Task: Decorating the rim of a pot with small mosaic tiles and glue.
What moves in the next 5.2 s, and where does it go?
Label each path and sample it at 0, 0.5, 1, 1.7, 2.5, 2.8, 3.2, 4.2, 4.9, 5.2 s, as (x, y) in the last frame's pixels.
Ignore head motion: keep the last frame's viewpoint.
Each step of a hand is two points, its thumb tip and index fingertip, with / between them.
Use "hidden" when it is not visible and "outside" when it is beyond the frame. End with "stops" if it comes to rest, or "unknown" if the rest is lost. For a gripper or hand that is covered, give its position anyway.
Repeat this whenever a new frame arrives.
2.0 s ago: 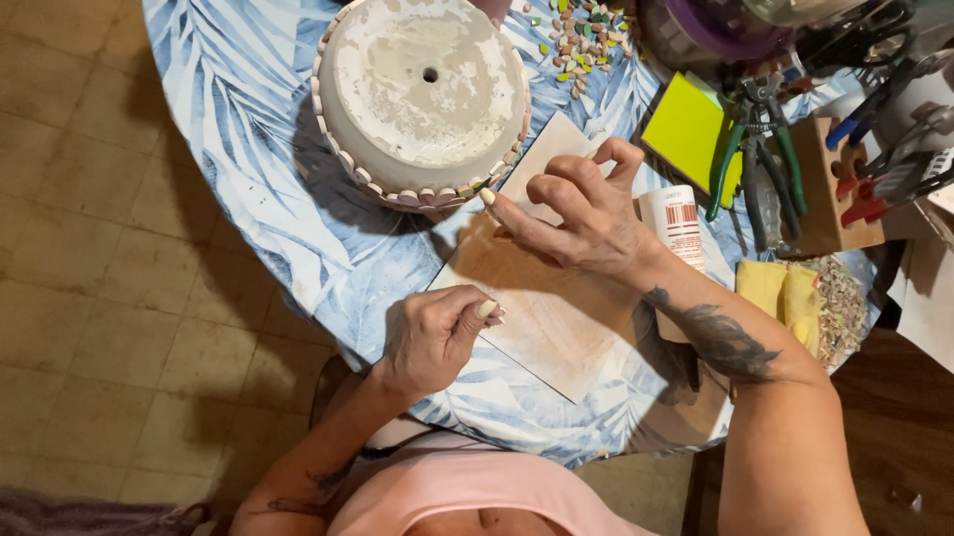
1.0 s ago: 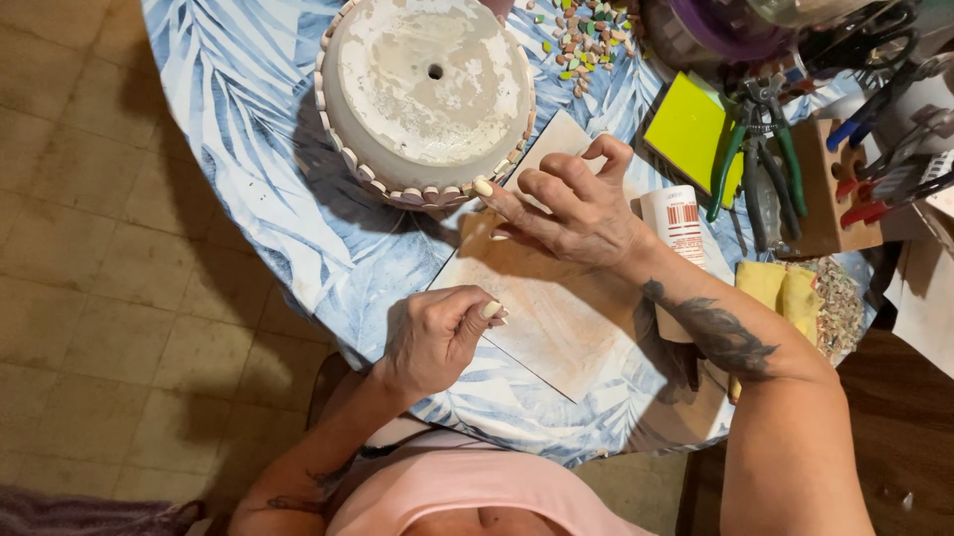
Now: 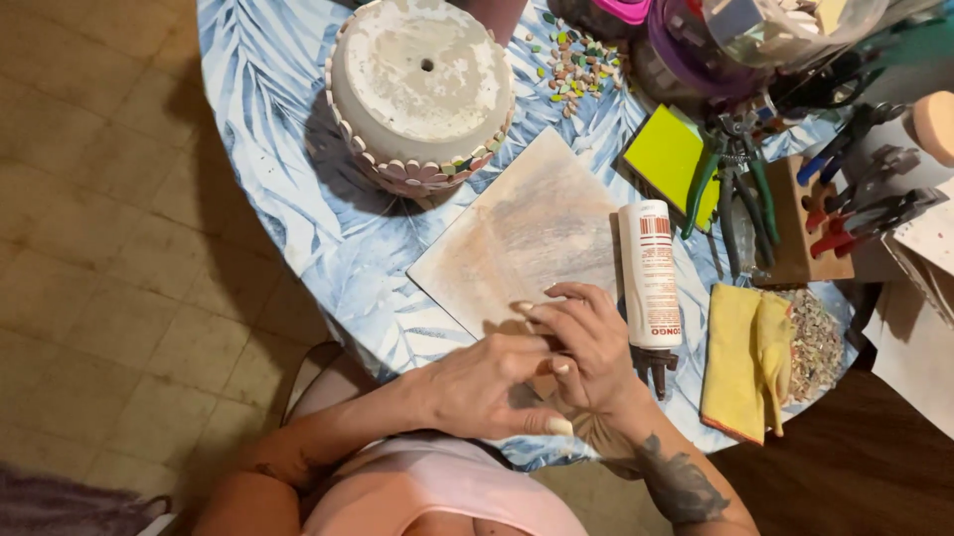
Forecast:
upside-down grey pot with mosaic tiles: (420, 92) (420, 92) (419, 97) (405, 86) (410, 94) (410, 91) (406, 99) (406, 108) stops
white glue bottle: (651, 277) (651, 277) (651, 277) (651, 277) (651, 277) (651, 277) (651, 277) (640, 270) (683, 186) (632, 195)
left hand: (561, 429)/(564, 391) (287, 262)/(326, 210) outside/(376, 6) (245, 10)/outside outside (244, 5)/outside (252, 82)/(295, 22) (258, 223)/(259, 117) (384, 221)/(285, 140) (418, 224)/(274, 143)
right hand: (559, 368)/(526, 309) (615, 258)/(609, 212) (536, 104)/(506, 68) (596, 195)/(592, 160) (523, 103)/(498, 72) (532, 64)/(495, 44) (519, 24)/(477, 15) (633, 275)/(680, 266) (545, 237)/(679, 135) (546, 214)/(625, 157)

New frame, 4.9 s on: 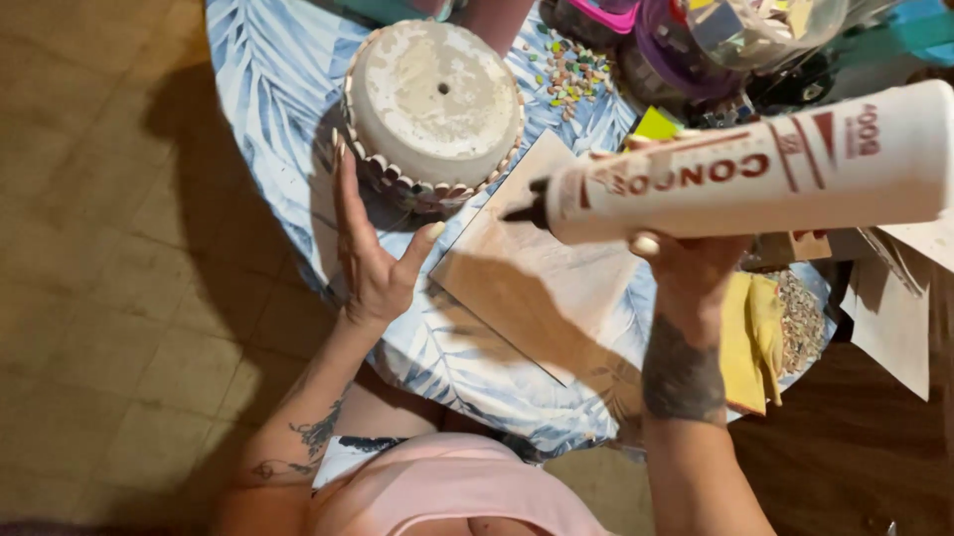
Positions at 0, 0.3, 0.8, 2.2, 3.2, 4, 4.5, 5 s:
white glue bottle: (738, 174) (674, 185) (663, 206) (653, 225) (667, 222) (673, 239) (683, 227) (632, 121)
left hand: (437, 223)/(344, 151) (459, 225)/(329, 154) (456, 210)/(338, 154) (455, 217)/(345, 159) stops
right hand: (595, 229)/(719, 131) (581, 209)/(657, 154) (568, 226)/(570, 228) (555, 243)/(642, 172) (567, 237)/(650, 175) (567, 251)/(593, 178) (579, 240)/(632, 159) (671, 109)/(628, 95)

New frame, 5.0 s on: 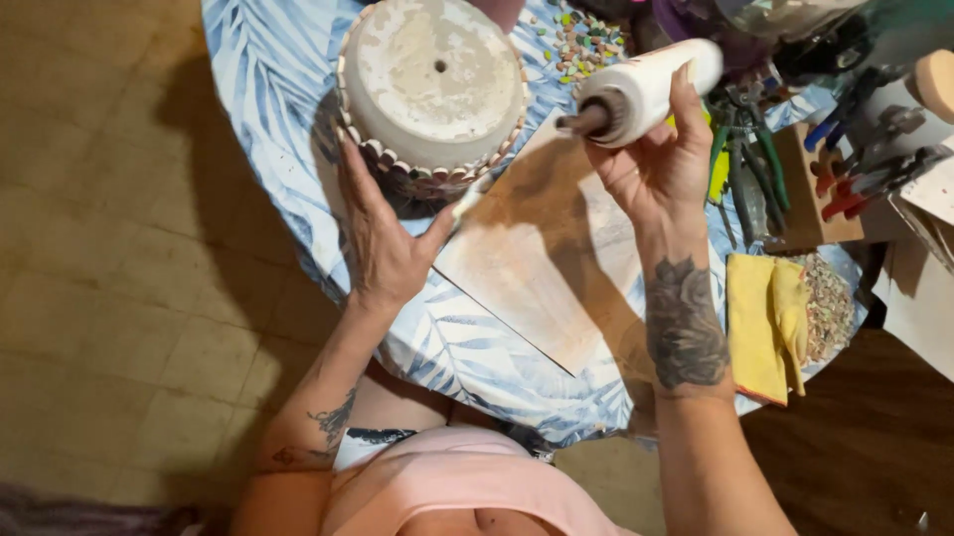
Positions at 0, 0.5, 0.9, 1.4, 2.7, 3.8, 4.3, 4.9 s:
white glue bottle: (645, 92) (709, 267) (699, 266) (699, 266) (699, 266) (784, 276) (732, 284) (732, 284)
worn sandpaper sheet: (543, 246) (543, 246) (543, 246) (543, 246) (543, 246) (543, 246) (577, 251) (584, 271)
left hand: (453, 203)/(345, 140) (454, 245)/(402, 170) (441, 226)/(406, 174) (426, 205)/(399, 169) (394, 144)/(358, 94) (539, 291)/(528, 229) (513, 271)/(506, 207) (496, 307)/(513, 251)
right hand: (687, 75)/(640, 63) (699, 284)/(724, 268) (693, 215)/(743, 193) (605, 59)/(604, 66) (609, 19)/(585, 8) (780, 275)/(818, 242) (659, 305)/(683, 274) (670, 313)/(686, 288)

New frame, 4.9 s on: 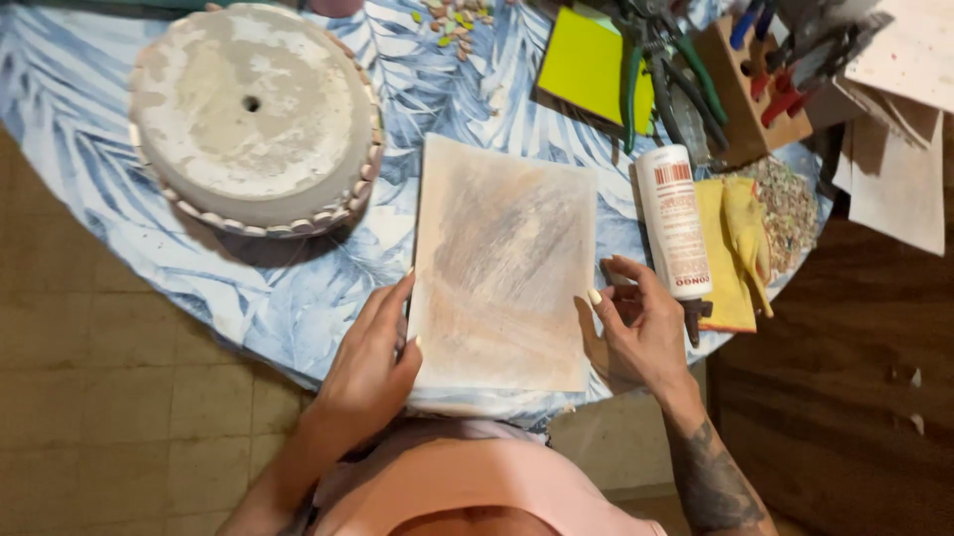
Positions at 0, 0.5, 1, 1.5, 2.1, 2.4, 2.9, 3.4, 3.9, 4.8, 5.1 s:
upside-down grey pot with mosaic tiles: (255, 122) (255, 122) (265, 133) (170, 341) (236, 182) (243, 128) (254, 131) stops
left hand: (408, 344)/(412, 277) (136, 306)/(97, 259) (62, 163)/(115, 91) outside/(19, 333) (5, 223)/(57, 155) (18, 144)/(56, 69) (57, 146)/(98, 81) (2, 218)/outside (365, 323)/(380, 291) (362, 300)/(374, 278) (393, 308)/(398, 280)
right hand: (597, 293)/(611, 260) (515, 158)/(487, 125) (320, 47)/(268, 44) (250, 193)/(198, 192) (320, 70)/(259, 71) (331, 17)/(271, 21) (341, 27)/(282, 35) (403, 7)/(383, 10) outside (420, 7)/(428, 3) (462, 144)/(453, 120)

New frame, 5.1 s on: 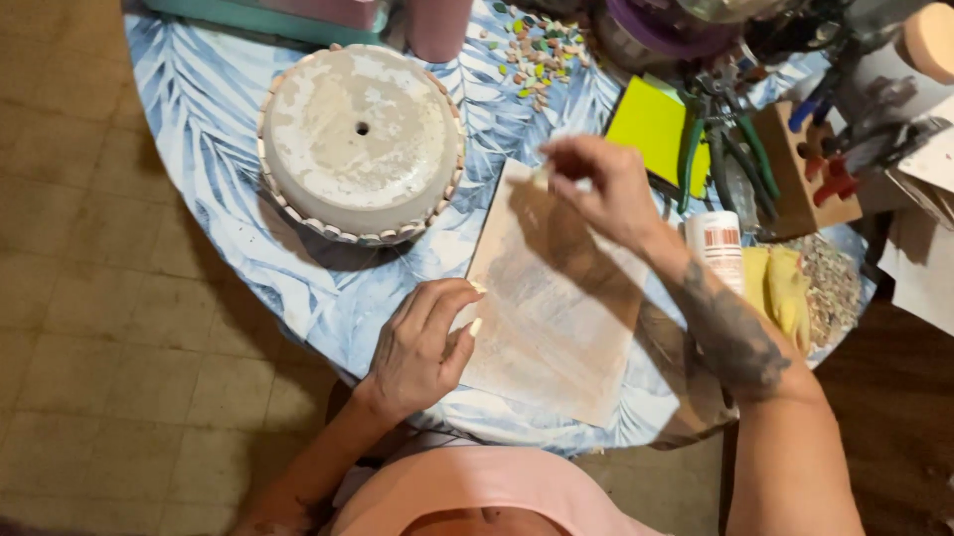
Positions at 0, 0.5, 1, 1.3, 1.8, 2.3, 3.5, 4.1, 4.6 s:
small green leaf-shaped tile: hidden (541, 294) (532, 337) (535, 341) hidden hidden hidden hidden hidden
left hand: (472, 320)/(481, 295) (536, 310)/(539, 288) (530, 342)/(533, 323) (531, 351)/(540, 332) (529, 455)/(537, 407) (522, 469)/(528, 410) (518, 470)/(531, 408) (511, 471)/(528, 408) (519, 471)/(529, 407)
right hand: (544, 181)/(540, 159) (533, 308)/(543, 267) (555, 317)/(537, 300) (546, 338)/(542, 355) (579, 376)/(595, 377) (495, 269)/(509, 269) (515, 310)/(533, 312) (546, 361)/(562, 363) (591, 370)/(597, 371)

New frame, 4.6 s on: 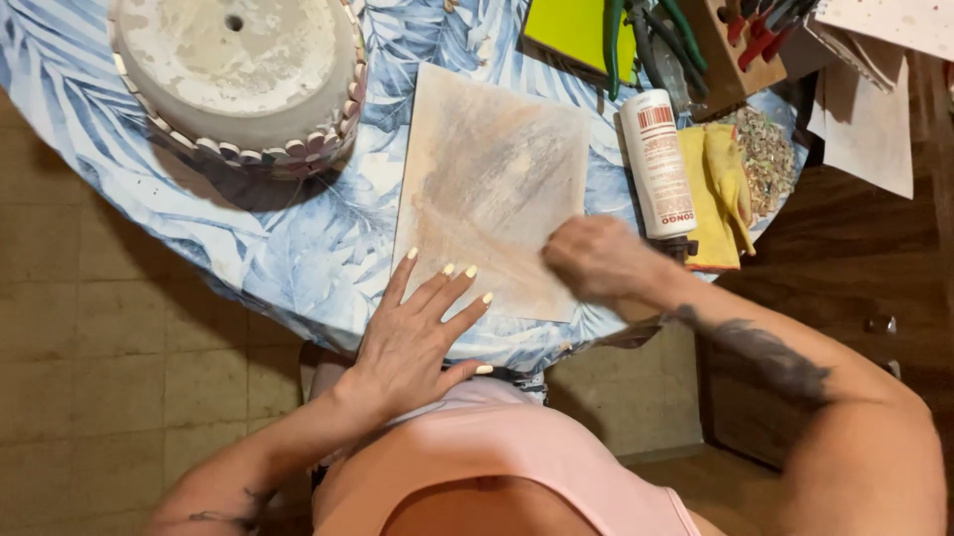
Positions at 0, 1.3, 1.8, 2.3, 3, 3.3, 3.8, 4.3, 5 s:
left hand: (485, 367)/(485, 304) (489, 327)/(485, 275) (486, 343)/(481, 280) (489, 351)/(482, 280) (493, 358)/(482, 279) (489, 343)/(481, 278) (509, 261)/(516, 236) (510, 261)/(512, 245) (496, 323)/(482, 266)
right hand: (542, 261)/(550, 263) (530, 265)/(542, 265) (464, 224)/(475, 218) (421, 156)/(434, 149) (428, 156)/(441, 152) (558, 275)/(564, 268) (529, 247)/(532, 264) (523, 248)/(526, 272) (438, 169)/(453, 167)

